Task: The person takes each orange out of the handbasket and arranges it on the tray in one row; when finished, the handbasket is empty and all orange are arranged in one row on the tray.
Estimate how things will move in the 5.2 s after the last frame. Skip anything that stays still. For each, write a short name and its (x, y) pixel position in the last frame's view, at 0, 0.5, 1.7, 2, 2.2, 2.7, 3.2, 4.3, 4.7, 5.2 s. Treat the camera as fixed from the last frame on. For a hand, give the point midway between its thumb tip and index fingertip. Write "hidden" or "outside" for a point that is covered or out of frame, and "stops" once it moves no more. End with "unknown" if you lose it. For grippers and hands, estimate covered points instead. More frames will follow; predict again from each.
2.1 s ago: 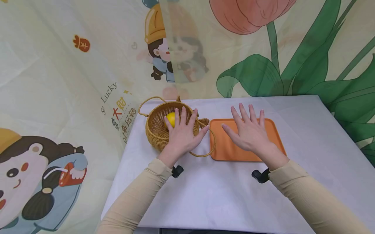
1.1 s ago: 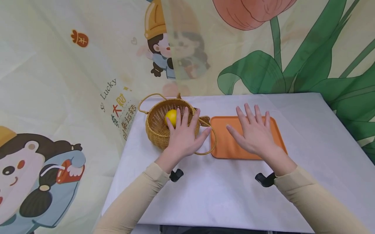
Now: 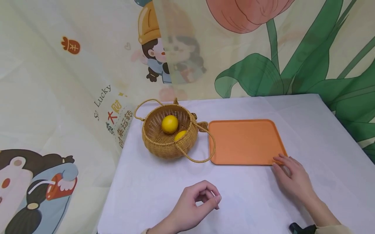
yellow-orange round orange: (170, 124) (170, 124) (171, 125) (171, 125) (171, 126) (172, 125) (176, 117) (221, 117) (236, 122) (243, 128)
left hand: (218, 196) (177, 112) (174, 119) (175, 120) (173, 121) (175, 119) (180, 113) (226, 113) (240, 119) (246, 122)
right hand: (273, 162) (277, 158) stops

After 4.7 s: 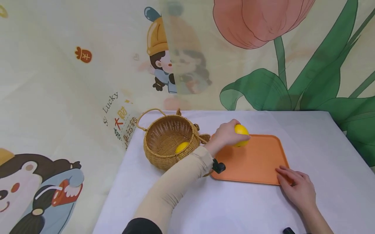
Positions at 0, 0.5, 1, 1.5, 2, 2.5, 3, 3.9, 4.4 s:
yellow-orange round orange: (239, 135) (246, 141) (250, 139) (253, 139) stops
left hand: (243, 132) (249, 136) (253, 133) (254, 133) (256, 134) (255, 134) (255, 133) (242, 130) (189, 125)

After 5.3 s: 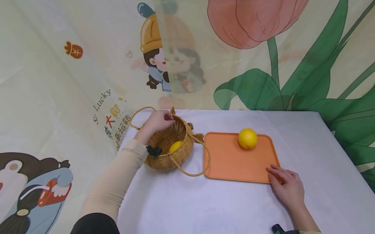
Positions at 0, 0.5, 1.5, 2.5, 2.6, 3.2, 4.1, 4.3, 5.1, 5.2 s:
yellow-orange round orange: (176, 148) (176, 148) (176, 148) (177, 145) (177, 145) (178, 146) (175, 138) (173, 134) (183, 122) (188, 123)
left hand: (172, 121) (177, 134) (183, 141) (182, 141) (182, 141) (182, 144) (179, 134) (177, 131) (186, 117) (192, 117)

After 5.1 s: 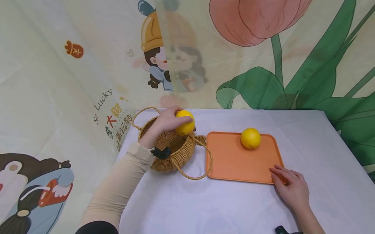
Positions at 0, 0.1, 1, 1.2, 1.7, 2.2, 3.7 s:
yellow-orange round orange: (184, 122) (190, 122) (225, 131) (228, 132) (230, 134) stops
left hand: (187, 116) (193, 117) (229, 126) (233, 128) stops

